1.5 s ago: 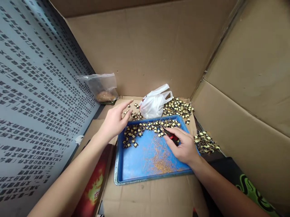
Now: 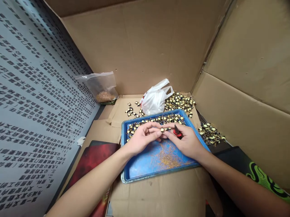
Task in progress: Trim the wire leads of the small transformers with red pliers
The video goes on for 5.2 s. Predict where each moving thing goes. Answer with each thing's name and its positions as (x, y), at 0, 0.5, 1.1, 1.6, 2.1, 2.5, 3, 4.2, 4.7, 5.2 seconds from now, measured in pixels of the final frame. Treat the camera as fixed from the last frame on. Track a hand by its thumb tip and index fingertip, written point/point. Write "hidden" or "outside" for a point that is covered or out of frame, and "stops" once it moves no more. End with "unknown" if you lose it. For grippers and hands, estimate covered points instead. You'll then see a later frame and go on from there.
small yellow-black transformer: (162, 130) (162, 132) (164, 133) (162, 133) (164, 133) (164, 132) (164, 133) (167, 137) (165, 135) (164, 135)
left hand: (163, 133)/(163, 128) (164, 135)/(159, 127) (165, 136)/(168, 130) (165, 134)/(164, 127) (167, 137)/(163, 132) (165, 136)/(166, 131) (165, 138)/(164, 132) (163, 141)/(164, 140) (159, 133)/(161, 131) (165, 134)/(160, 144)
right hand: (165, 132)/(161, 128) (163, 133)/(161, 130) (166, 136)/(169, 140) (161, 137)/(163, 133) (166, 131)/(166, 135) (168, 130)/(168, 134) (167, 131)/(167, 135) (169, 137)/(165, 135) (166, 138)/(163, 132) (164, 137)/(161, 132)

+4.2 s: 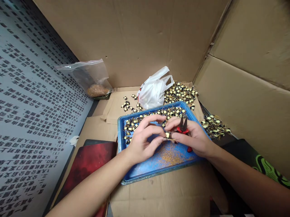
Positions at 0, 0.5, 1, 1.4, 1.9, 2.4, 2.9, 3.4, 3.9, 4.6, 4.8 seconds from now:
small yellow-black transformer: (168, 135) (166, 132) (164, 132) (164, 131) (164, 130) (165, 132) stops
left hand: (164, 138)/(165, 138) (159, 130)/(161, 128) (166, 131)/(161, 142) (165, 131)/(163, 143) (165, 130)/(163, 142) (165, 130)/(162, 143) (167, 134)/(162, 142) (167, 134)/(161, 141) (168, 134)/(163, 142) (168, 134)/(164, 143) (167, 133)/(165, 145)
right hand: (171, 135)/(166, 132) (167, 135)/(163, 129) (165, 134)/(161, 129) (164, 135)/(168, 135) (167, 131)/(169, 133) (169, 132)/(172, 135) (167, 133)/(169, 136) (167, 133)/(171, 136) (168, 134)/(172, 136) (166, 136)/(171, 138) (167, 136)/(170, 138)

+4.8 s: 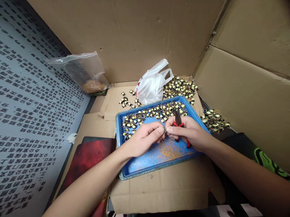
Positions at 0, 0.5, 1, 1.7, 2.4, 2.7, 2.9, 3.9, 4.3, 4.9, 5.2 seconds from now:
red-handled pliers: (179, 124) (177, 125) (181, 119) (167, 124) (170, 122) (168, 125) (166, 125) (177, 116) (191, 104) stops
small yellow-black transformer: (164, 130) (164, 131) (160, 123) (155, 119) (152, 118) (152, 119) (154, 120) (155, 121) (157, 124) (160, 130) (160, 132)
left hand: (166, 129)/(163, 140) (168, 133)/(162, 141) (160, 123)/(162, 132) (155, 120)/(158, 127) (152, 119)/(156, 122) (152, 121)/(156, 123) (155, 122)/(157, 127) (155, 123)/(161, 120) (156, 126)/(166, 118) (155, 127)/(170, 123) (154, 127)/(171, 125)
right hand: (165, 131)/(169, 134) (164, 133)/(169, 134) (169, 123)/(171, 123) (166, 127)/(158, 123) (168, 121)/(161, 118) (167, 125)/(160, 121) (167, 127)/(160, 122) (171, 119)/(165, 109) (187, 109)/(190, 105) (190, 108)/(190, 103) (189, 108)/(188, 103)

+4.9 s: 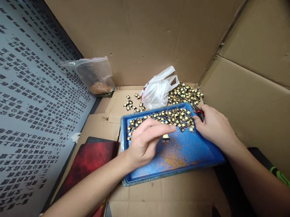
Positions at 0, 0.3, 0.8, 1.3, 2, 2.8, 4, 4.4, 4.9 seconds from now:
red-handled pliers: (199, 113) (198, 112) (194, 113) (192, 132) (188, 135) (190, 131) (194, 140) (193, 141) (191, 144)
small yellow-black transformer: (166, 137) (166, 140) (166, 140) (164, 132) (169, 135) (169, 131) (171, 131) (171, 132) (169, 130)
left hand: (161, 133)/(177, 131) (160, 134)/(179, 133) (160, 134)/(179, 133) (165, 136)/(174, 131) (167, 133)/(169, 141) (168, 138)/(168, 129) (169, 135)/(177, 126) (170, 134)/(177, 129) (170, 131)/(175, 129)
right hand: (196, 116)/(196, 111) (194, 116)/(194, 110) (190, 115)/(189, 108) (177, 133)/(174, 120) (170, 138)/(167, 132) (173, 134)/(169, 126) (174, 135)/(176, 136) (173, 136)/(176, 137) (172, 140)/(175, 142)

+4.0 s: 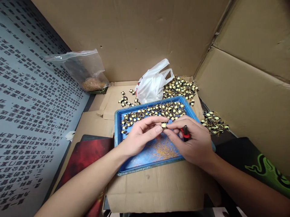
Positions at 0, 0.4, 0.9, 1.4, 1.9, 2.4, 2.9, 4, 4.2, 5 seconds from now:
red-handled pliers: (186, 133) (185, 134) (183, 137) (181, 127) (181, 124) (183, 125) (181, 125) (182, 123) (181, 122) (185, 136)
small yellow-black transformer: (164, 125) (164, 126) (162, 125) (164, 127) (161, 124) (162, 128) (161, 128) (160, 124) (159, 123) (161, 124)
left hand: (162, 129)/(170, 120) (163, 129)/(170, 123) (163, 126)/(169, 124) (167, 129)/(169, 129) (164, 126)/(165, 123) (166, 129)/(162, 128) (163, 125)/(160, 127) (160, 124)/(158, 124) (160, 123)/(157, 123) (165, 130)/(159, 126)
right hand: (167, 129)/(169, 130) (166, 130)/(169, 131) (165, 134)/(168, 136) (166, 129)/(163, 122) (169, 126)/(170, 129) (169, 127)/(170, 127) (167, 127)/(166, 125) (168, 124)/(172, 130) (168, 124)/(170, 128) (170, 130)/(169, 130)

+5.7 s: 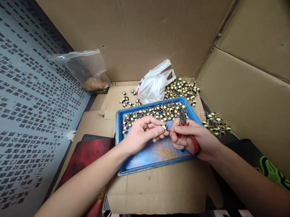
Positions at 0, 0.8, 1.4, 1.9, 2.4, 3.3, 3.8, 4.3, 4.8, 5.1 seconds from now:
red-handled pliers: (184, 125) (185, 125) (184, 124) (184, 125) (183, 124) (182, 127) (183, 135) (175, 141) (169, 142) (176, 141)
left hand: (165, 129)/(164, 126) (165, 128)/(161, 128) (166, 130)/(162, 128) (165, 129)/(162, 127) (166, 130)/(163, 129) (166, 131)/(165, 130) (167, 132)/(165, 133) (168, 131)/(161, 135) (168, 130)/(161, 133) (164, 125)/(161, 130)
right hand: (173, 128)/(177, 134) (168, 127)/(169, 131) (169, 126)/(172, 132) (170, 127)/(172, 134) (169, 128)/(172, 133) (167, 129)/(171, 133) (172, 131)/(174, 137) (176, 136)/(171, 138) (172, 136)/(169, 139) (176, 136)/(168, 137)

